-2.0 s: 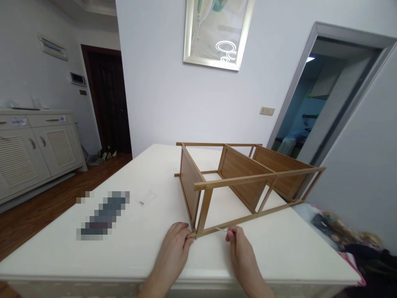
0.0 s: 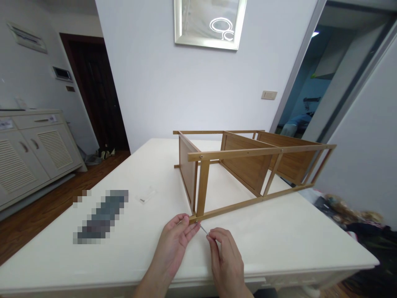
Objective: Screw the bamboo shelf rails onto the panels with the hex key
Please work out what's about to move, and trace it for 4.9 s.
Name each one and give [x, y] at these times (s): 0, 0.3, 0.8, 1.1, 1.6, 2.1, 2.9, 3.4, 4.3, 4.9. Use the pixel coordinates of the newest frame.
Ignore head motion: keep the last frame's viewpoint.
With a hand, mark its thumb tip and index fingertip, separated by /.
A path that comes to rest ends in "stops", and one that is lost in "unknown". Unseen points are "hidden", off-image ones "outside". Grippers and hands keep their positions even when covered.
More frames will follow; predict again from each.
right hand: [213, 238]/[208, 236] [211, 242]/[205, 241] [210, 248]/[201, 243] [208, 244]/[200, 243] [204, 243]/[199, 235] [204, 250]/[197, 242] [206, 240]/[205, 240] [212, 244]/[209, 240] [207, 252]/[199, 246] [205, 244]/[203, 244]

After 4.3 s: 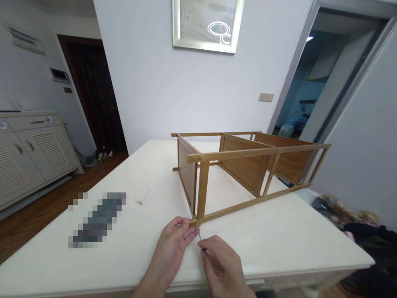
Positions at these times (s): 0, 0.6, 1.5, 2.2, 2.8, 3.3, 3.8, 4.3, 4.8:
right hand: [206, 254]/[198, 248] [204, 246]/[202, 246] [208, 236]/[208, 235] [205, 246]/[202, 243] [205, 249]/[198, 247] [205, 249]/[198, 241] [199, 249]/[192, 252] [199, 249]/[191, 241] [199, 246]/[197, 239]

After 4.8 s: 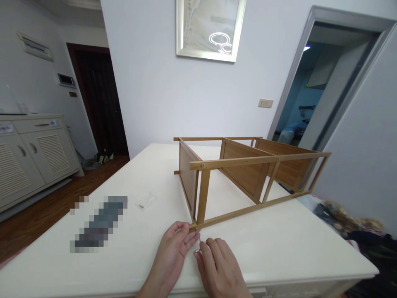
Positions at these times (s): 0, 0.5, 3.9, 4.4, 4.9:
bamboo shelf rack: [246, 172] [247, 173] [257, 180] stops
small silver hex key: [200, 242] [200, 242] hidden [213, 209] [213, 208]
left hand: [191, 223]/[187, 227] [191, 223]/[187, 226] [198, 196]/[197, 182] [200, 195]/[199, 183] [200, 193]/[202, 178]

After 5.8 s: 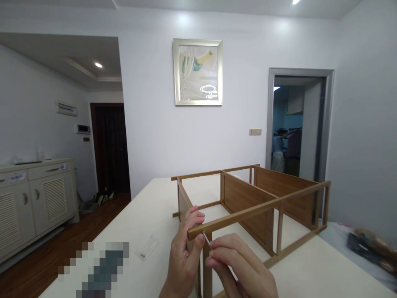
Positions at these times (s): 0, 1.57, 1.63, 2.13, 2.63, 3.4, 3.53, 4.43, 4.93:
right hand: [215, 259]/[209, 262] [220, 257]/[213, 249] [220, 256]/[214, 250] unknown

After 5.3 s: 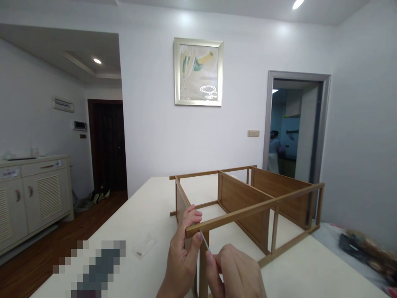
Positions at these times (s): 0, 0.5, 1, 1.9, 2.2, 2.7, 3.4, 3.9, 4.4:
right hand: [211, 254]/[213, 274] [211, 251]/[207, 247] [211, 250]/[211, 244] [211, 247]/[204, 250] [215, 253]/[209, 246] [213, 252]/[207, 244] [213, 238]/[211, 243] [212, 246]/[204, 257] unknown

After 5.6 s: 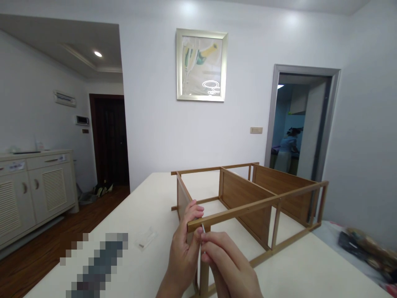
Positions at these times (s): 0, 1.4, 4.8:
left hand: [200, 226]/[202, 214] [199, 227]/[201, 214] [220, 236]/[211, 212]
right hand: [209, 254]/[197, 251] [215, 244]/[204, 244] unknown

